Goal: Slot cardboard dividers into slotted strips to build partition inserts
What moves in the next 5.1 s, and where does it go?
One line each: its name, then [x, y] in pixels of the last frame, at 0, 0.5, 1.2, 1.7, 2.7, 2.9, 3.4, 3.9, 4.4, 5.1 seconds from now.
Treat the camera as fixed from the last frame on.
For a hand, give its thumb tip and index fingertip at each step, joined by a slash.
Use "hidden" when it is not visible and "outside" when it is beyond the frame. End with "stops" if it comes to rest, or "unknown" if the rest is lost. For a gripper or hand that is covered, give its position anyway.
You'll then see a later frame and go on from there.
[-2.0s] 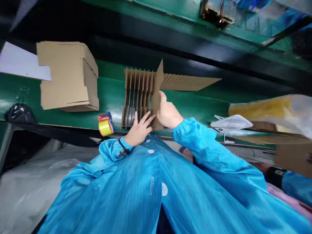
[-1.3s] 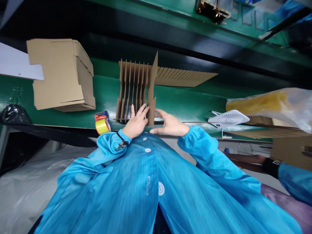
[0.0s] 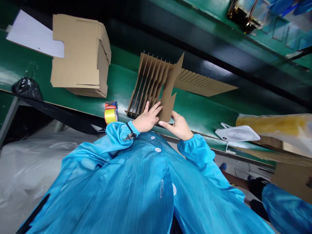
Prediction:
notched cardboard divider: [170, 89] [169, 91] [172, 86] [168, 89] [169, 88] [168, 85] [165, 86] [163, 98] stops
left hand: [157, 120]/[155, 123] [157, 121]/[155, 122] [158, 121]/[156, 123] [158, 120]/[156, 123] [156, 119]/[157, 120] [156, 118]/[157, 119] [156, 119]/[157, 119] [151, 120]/[152, 121] [145, 122]/[146, 124] [146, 127]/[151, 125]
right hand: [158, 122]/[162, 115] [166, 120]/[165, 111] [172, 118]/[174, 107] [169, 114]/[168, 107] [164, 113]/[165, 105] [160, 116]/[162, 112] [161, 99]/[160, 93] [169, 115]/[168, 105] [210, 92]/[204, 90] [186, 128]/[184, 115]

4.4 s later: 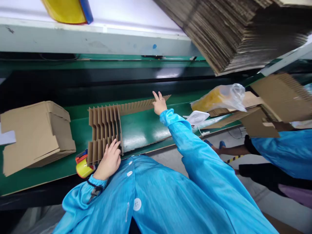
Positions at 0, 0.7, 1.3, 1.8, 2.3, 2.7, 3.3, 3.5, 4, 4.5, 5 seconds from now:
notched cardboard divider: [30, 136] [30, 136] [33, 134] [35, 135] [80, 123] [112, 119] [128, 117] [126, 117] [124, 125] [123, 122] [123, 121]
left hand: [118, 155]/[121, 156] [121, 158]/[125, 154] [61, 145]/[53, 141] [10, 157]/[4, 166] [106, 162]/[110, 153] [124, 153]/[129, 144] [110, 128]/[107, 120] [110, 127]/[107, 120] [111, 128]/[108, 120] stops
right hand: [156, 105]/[153, 105] [155, 139]/[149, 130] [160, 144]/[157, 138] [149, 143]/[148, 140] [101, 149]/[107, 121] unknown

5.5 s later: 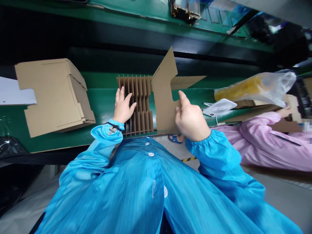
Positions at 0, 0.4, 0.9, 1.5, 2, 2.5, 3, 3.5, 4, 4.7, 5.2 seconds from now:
notched cardboard divider: [164, 93] [165, 92] [163, 91] [160, 94] [156, 97] [157, 96] [156, 96] [155, 98] [155, 98] [155, 98] [156, 94]
right hand: [177, 109]/[180, 91] [179, 109]/[181, 91] [179, 109]/[182, 90] [172, 111]/[176, 94] [164, 113]/[166, 98] [164, 115]/[166, 99] [163, 113]/[164, 98] [164, 114]/[163, 98] [163, 117]/[162, 99] [163, 117]/[160, 104] [162, 114]/[159, 105]

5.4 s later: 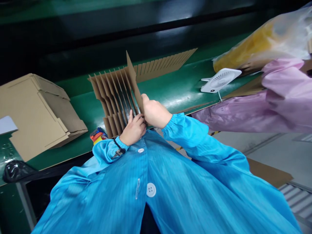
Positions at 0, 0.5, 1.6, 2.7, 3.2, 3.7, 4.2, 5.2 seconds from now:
notched cardboard divider: [135, 87] [135, 89] [135, 90] [139, 91] [139, 89] [139, 88] [140, 88] [136, 97]
left hand: [145, 126]/[146, 128] [145, 125]/[144, 127] [141, 123]/[149, 117] [139, 117]/[144, 120] [141, 117]/[144, 120] [142, 118]/[145, 119] [150, 126]/[153, 116] [141, 130]/[143, 119]
right hand: [146, 109]/[142, 98] [156, 119]/[153, 116] [145, 128]/[140, 125] [151, 120]/[146, 122] [146, 121]/[143, 123] [148, 119]/[143, 121] [158, 116]/[150, 114] [139, 102]/[136, 97]

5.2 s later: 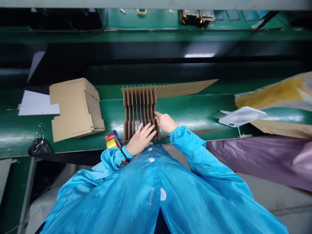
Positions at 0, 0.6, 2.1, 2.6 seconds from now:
notched cardboard divider: [70, 109] [75, 110] [165, 101] [155, 108]
left hand: [152, 143]/[156, 133] [70, 123]/[63, 128] [165, 140]/[158, 128] [167, 138]/[165, 147]
right hand: [156, 117]/[155, 112] [171, 132]/[170, 128] [171, 79]/[170, 69] [153, 79]/[153, 77]

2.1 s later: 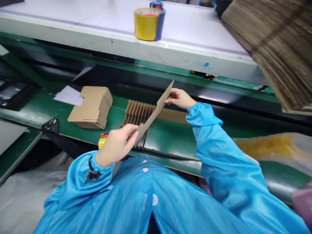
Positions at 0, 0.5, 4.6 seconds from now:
notched cardboard divider: [154, 116] [148, 122] [149, 127]
left hand: [137, 135]/[138, 128] [146, 145]/[143, 154] [143, 155]/[144, 158]
right hand: [163, 103]/[165, 96] [155, 101]/[154, 100] [156, 108]/[150, 107]

